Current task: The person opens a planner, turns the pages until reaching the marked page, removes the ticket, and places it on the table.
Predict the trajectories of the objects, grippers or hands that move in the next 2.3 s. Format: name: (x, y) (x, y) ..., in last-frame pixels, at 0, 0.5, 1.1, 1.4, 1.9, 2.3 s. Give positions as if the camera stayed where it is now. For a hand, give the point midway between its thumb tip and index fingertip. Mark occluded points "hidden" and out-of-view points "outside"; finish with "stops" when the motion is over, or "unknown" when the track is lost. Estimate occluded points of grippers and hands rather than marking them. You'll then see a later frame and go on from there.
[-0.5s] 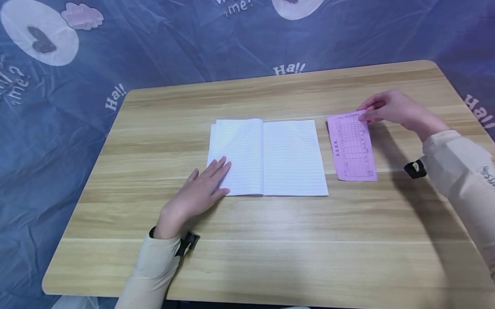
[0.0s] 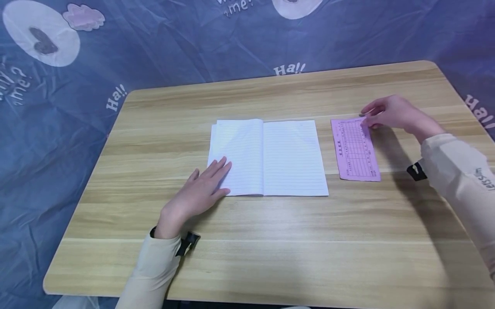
right hand: (371, 116) (360, 129) (315, 197) (314, 197) (315, 197) (301, 169)

